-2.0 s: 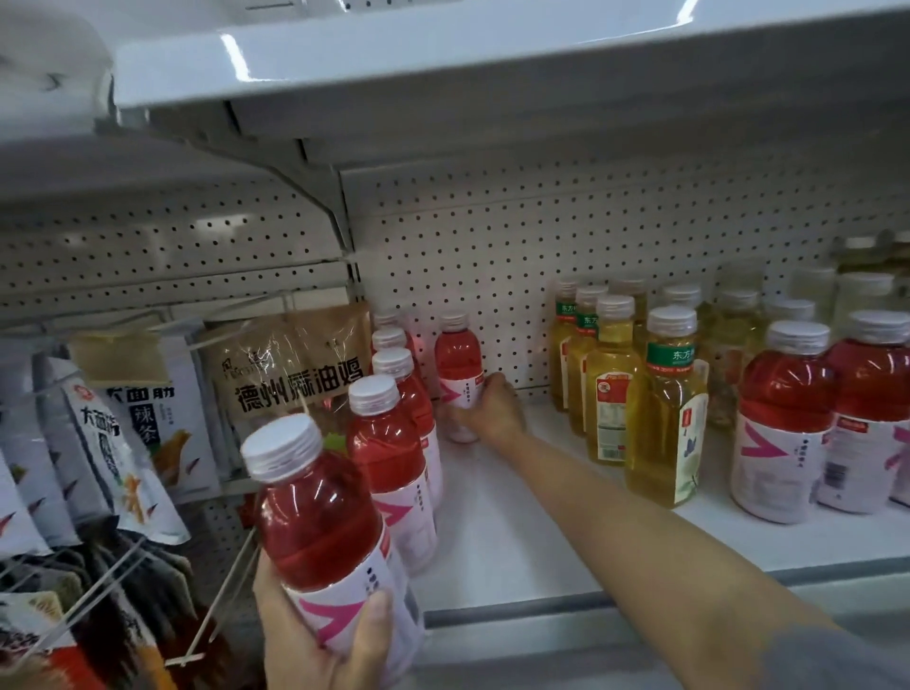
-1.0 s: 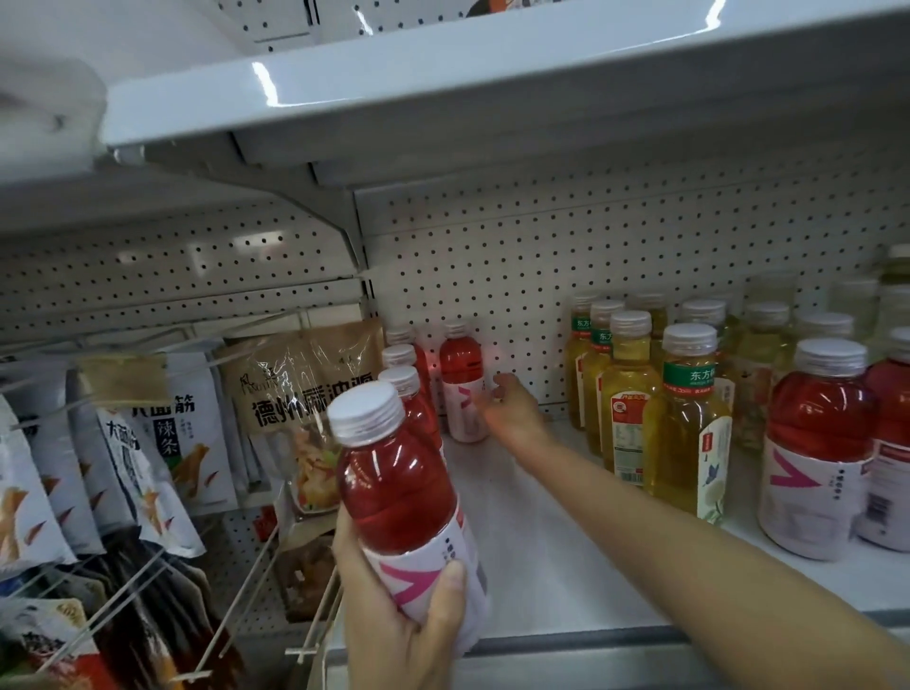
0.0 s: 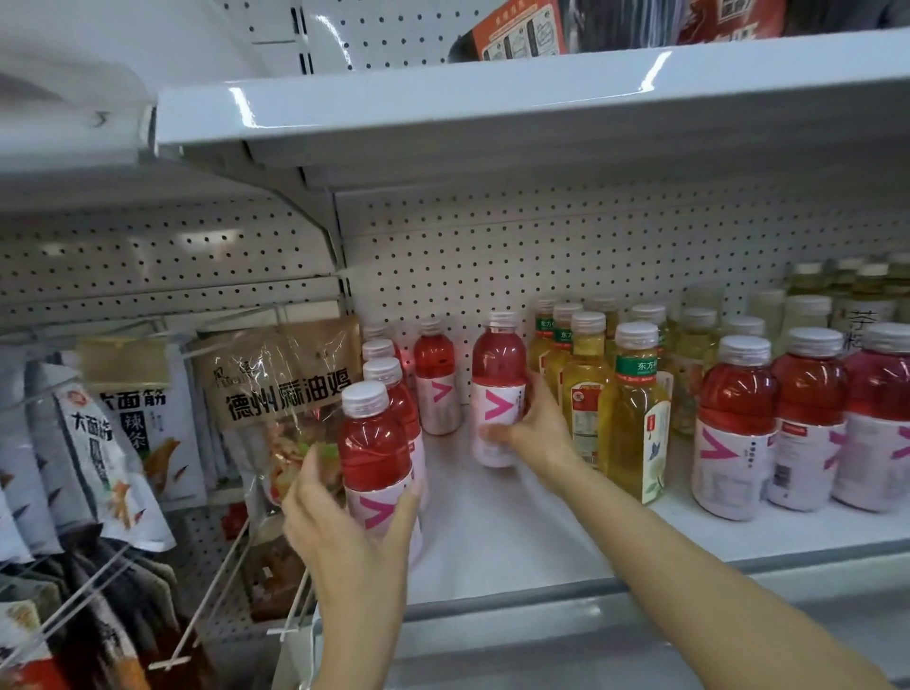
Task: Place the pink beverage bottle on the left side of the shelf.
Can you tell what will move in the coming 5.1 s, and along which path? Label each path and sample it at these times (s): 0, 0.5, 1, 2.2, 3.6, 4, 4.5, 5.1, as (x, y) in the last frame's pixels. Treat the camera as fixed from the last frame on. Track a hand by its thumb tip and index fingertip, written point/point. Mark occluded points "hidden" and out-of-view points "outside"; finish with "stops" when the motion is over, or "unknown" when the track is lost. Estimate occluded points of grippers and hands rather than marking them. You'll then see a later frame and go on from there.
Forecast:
pink drink bottle: (499, 390) (478, 374) (478, 372) (447, 344) stops
pink drink bottle: (378, 477) (376, 473) (376, 474) (493, 430) (443, 387) stops
pink drink bottle: (400, 420) (400, 420) (400, 420) (391, 439) (381, 457) (462, 447) (487, 438) (497, 409)
pink drink bottle: (380, 354) (380, 354) (380, 354) (380, 354) (380, 354) (380, 354) (386, 408) (387, 403)
left hand: (422, 487)/(314, 440) (430, 531)/(354, 452) (426, 535)/(347, 460) (435, 447)/(364, 433) (417, 488)/(364, 450) (439, 504)/(412, 439) (409, 414)/(363, 394) (424, 397)/(364, 364)
right hand: (476, 434)/(508, 377) (463, 406)/(491, 362) (470, 405)/(485, 362) (477, 452)/(503, 410) (397, 427)/(425, 384) (435, 469)/(485, 405) (464, 456)/(511, 400) (482, 421)/(516, 377)

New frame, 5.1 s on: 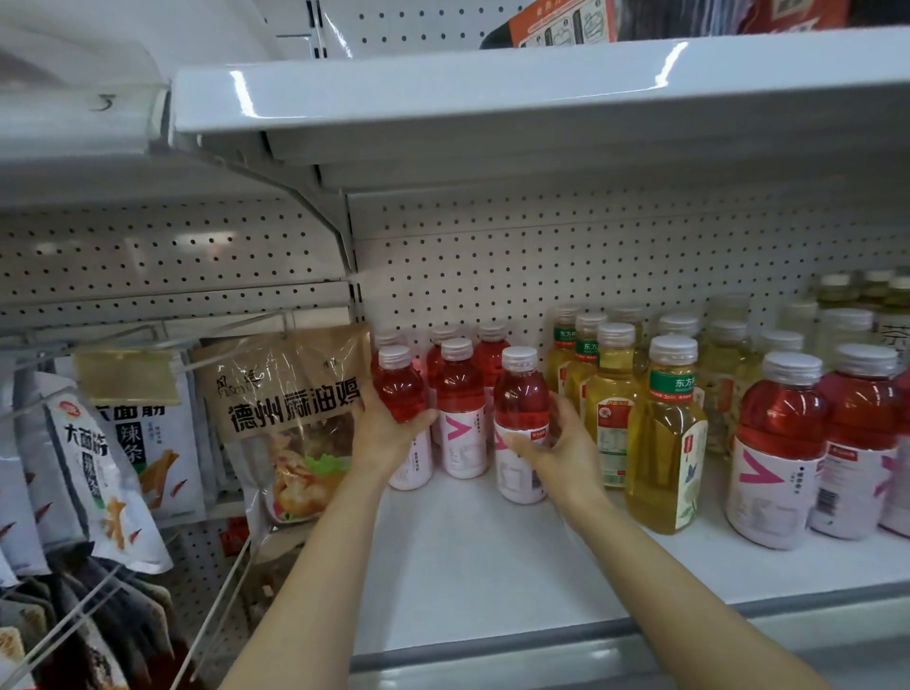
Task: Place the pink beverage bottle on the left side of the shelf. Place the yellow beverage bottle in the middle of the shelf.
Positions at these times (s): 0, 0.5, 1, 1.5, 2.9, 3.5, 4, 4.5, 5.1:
pink drink bottle: (522, 425) (524, 405) (509, 402) stops
pink drink bottle: (402, 417) (402, 417) (404, 414) (407, 416) (420, 389) stops
pink drink bottle: (776, 450) (776, 450) (776, 450) (776, 450) (788, 449) (555, 481) (410, 442) stops
pink drink bottle: (900, 462) (900, 462) (900, 462) (900, 462) (900, 462) outside outside (631, 443) (476, 431)
left hand: (441, 410)/(376, 374) (434, 408)/(382, 394) (444, 442)/(416, 408) (447, 435)/(396, 386) (845, 469)/(745, 420) (602, 497)/(507, 453) (442, 458)/(390, 434) (454, 447)/(379, 430) (442, 466)/(387, 434)
right hand: (504, 438)/(538, 391) (514, 434)/(533, 399) (495, 419)/(508, 388) (496, 416)/(505, 385) outside (907, 483)/outside outside (619, 526)/(646, 435) (457, 470)/(495, 417)

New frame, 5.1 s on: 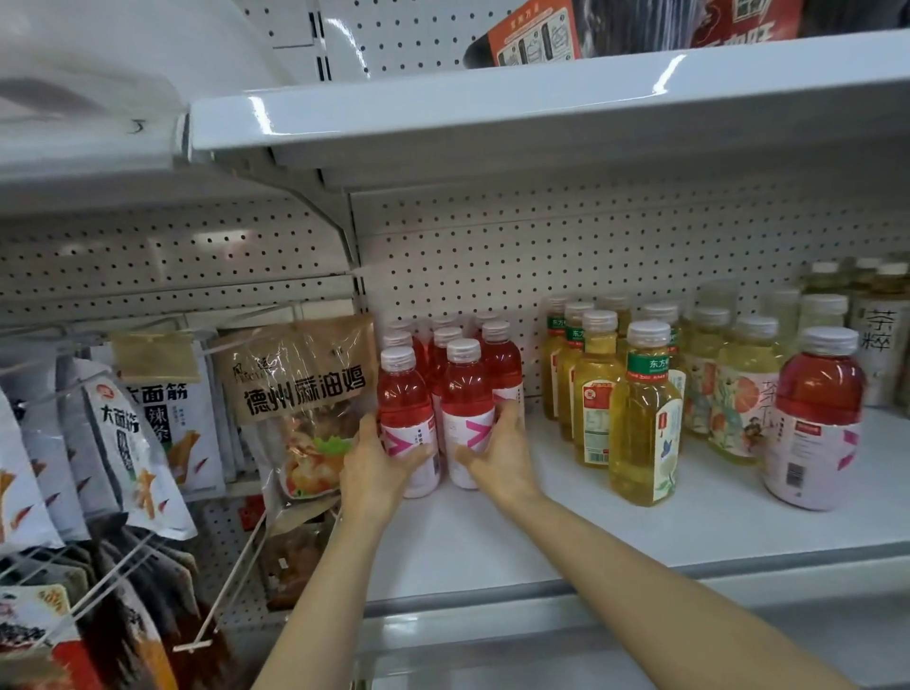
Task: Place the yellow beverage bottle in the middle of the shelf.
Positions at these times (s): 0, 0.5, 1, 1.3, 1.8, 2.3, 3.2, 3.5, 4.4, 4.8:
pink drink bottle: (407, 421) (441, 420) stops
pink drink bottle: (815, 418) (815, 418) (815, 418) (808, 431) (555, 431) (519, 410) (532, 402) stops
yellow tea bottle with green neck label: (646, 414) (646, 414) (646, 414) (646, 414) (646, 414) (646, 414) (643, 413) (550, 418) (492, 444) (583, 410)
yellow tea bottle with green neck label: (667, 356) (667, 356) (667, 356) (667, 356) (667, 356) (667, 356) (667, 356) (667, 356) (658, 391) (626, 417)
left hand: (436, 443)/(386, 415) (474, 425)/(391, 343) (475, 420)/(440, 343) (476, 419)/(441, 342) (473, 419)/(446, 333) (466, 426)/(442, 339) (673, 433)/(604, 382) (564, 444)/(512, 382) (496, 437)/(422, 386) (654, 397)/(573, 335)
right hand: (450, 447)/(486, 400) (497, 444)/(509, 403) (793, 438)/(866, 404) (758, 462)/(802, 434) (524, 475)/(555, 424) (488, 444)/(532, 411) (699, 510)/(702, 476) (700, 467)/(699, 422) (637, 414)/(654, 394) (607, 459)/(622, 418)

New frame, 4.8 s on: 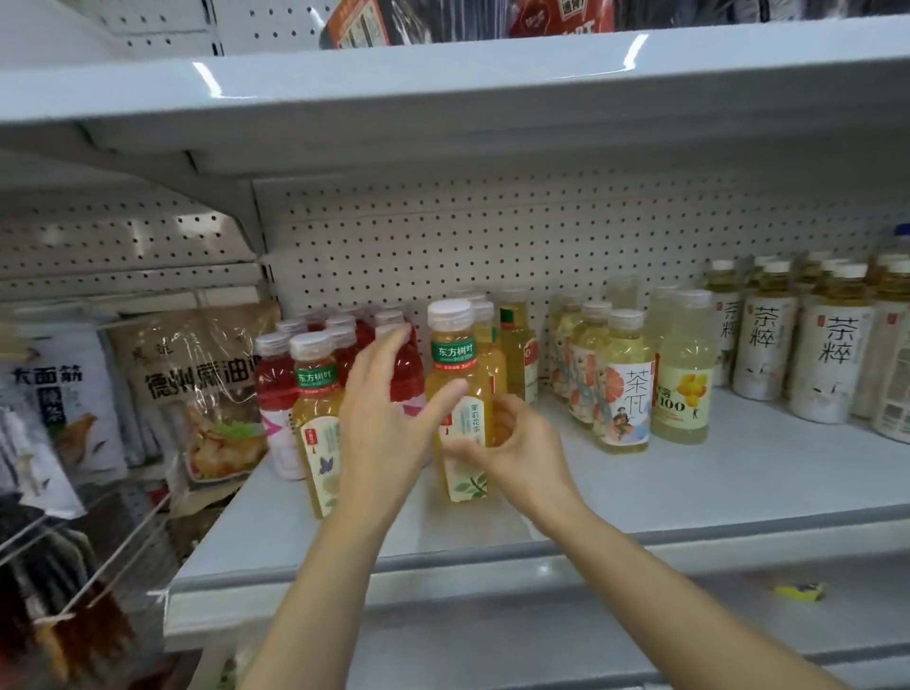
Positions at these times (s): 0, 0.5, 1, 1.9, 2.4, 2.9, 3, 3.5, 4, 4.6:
yellow tea bottle with green neck label: (459, 401) (373, 437) stops
yellow tea bottle with green neck label: (488, 359) (488, 359) (481, 379) (709, 395) (684, 385) stops
yellow tea bottle with green neck label: (464, 339) (464, 339) (464, 339) (473, 362) (469, 403) (470, 419) (472, 418) (472, 418) (472, 418) (478, 403)
left hand: (467, 380)/(408, 321) (393, 403)/(340, 357) (389, 410)/(338, 361) (501, 361)/(466, 351) (504, 397)/(444, 370) (511, 414)/(437, 363) (513, 414)/(436, 364) (517, 441)/(444, 397) (520, 458)/(449, 410) (518, 435)/(443, 362)
right hand: (441, 442)/(470, 403) (354, 477)/(376, 436) (462, 404)/(489, 374) (683, 428)/(710, 391) (665, 414)/(689, 384) (652, 374)/(679, 329) (578, 383)/(591, 344) (481, 367)/(550, 344) (484, 370)/(522, 349) (515, 369)/(514, 365)

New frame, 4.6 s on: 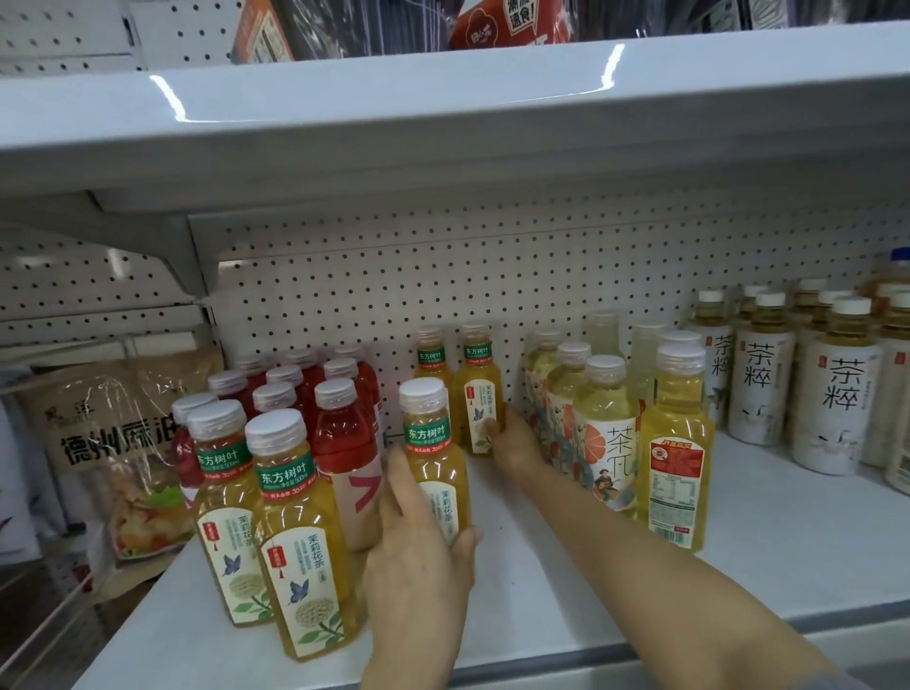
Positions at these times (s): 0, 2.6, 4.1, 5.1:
yellow tea bottle with green neck label: (232, 515) (232, 515) (232, 515) (436, 447)
yellow tea bottle with green neck label: (301, 536) (294, 525) (296, 532) (501, 446)
yellow tea bottle with green neck label: (675, 448) (633, 487) (487, 346) (487, 346)
yellow tea bottle with green neck label: (434, 477) (433, 348) stops
left hand: (482, 515)/(388, 433) (359, 562)/(251, 495) (216, 552)/(166, 518) (465, 474)/(427, 450)
right hand: (488, 416)/(487, 410) (599, 557)/(627, 487) (325, 600)/(376, 486) (485, 482)/(502, 443)

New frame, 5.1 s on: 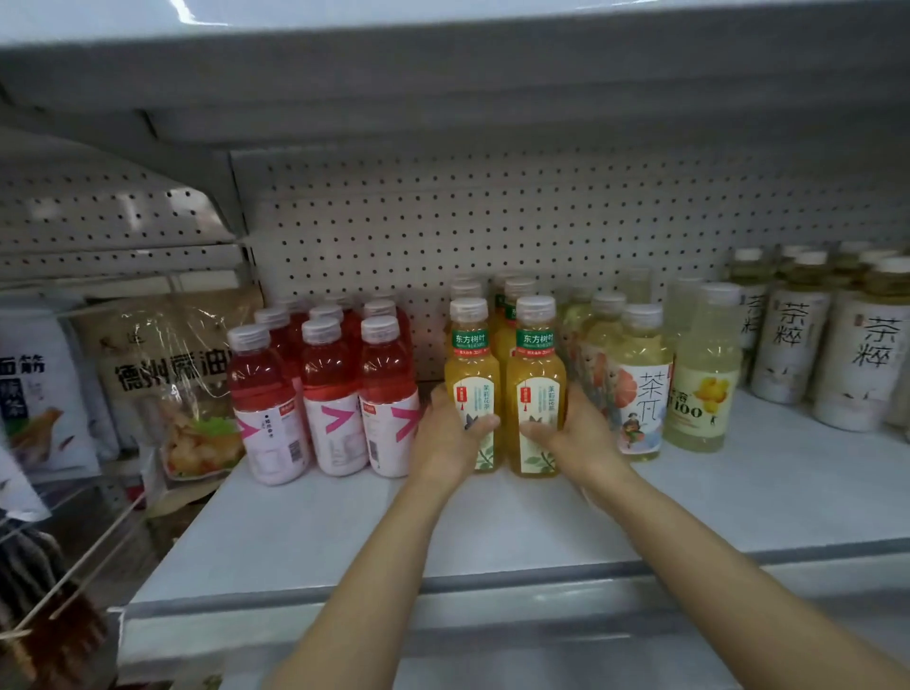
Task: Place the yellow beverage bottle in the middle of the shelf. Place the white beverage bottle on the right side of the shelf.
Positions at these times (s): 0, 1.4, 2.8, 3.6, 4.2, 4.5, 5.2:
yellow tea bottle with green neck label: (536, 387) (545, 360) stops
pale tea bottle with illustrated white label: (638, 383) (645, 384) (573, 428) (627, 405) (626, 377) (617, 372) (627, 372)
pale tea bottle with illustrated white label: (600, 356) (600, 356) (596, 353) (612, 317) stops
left hand: (499, 413)/(462, 391) (623, 401)/(570, 342) (600, 446)/(532, 398) (630, 425)/(574, 369) (525, 441)/(519, 348) (523, 409)/(534, 344) (741, 370)/(678, 323)
right hand: (519, 420)/(536, 386) (647, 452)/(660, 406) (571, 379)/(600, 358) (624, 419)/(631, 368) (608, 386)/(621, 351) (605, 381)/(617, 352) (767, 414)/(768, 373)

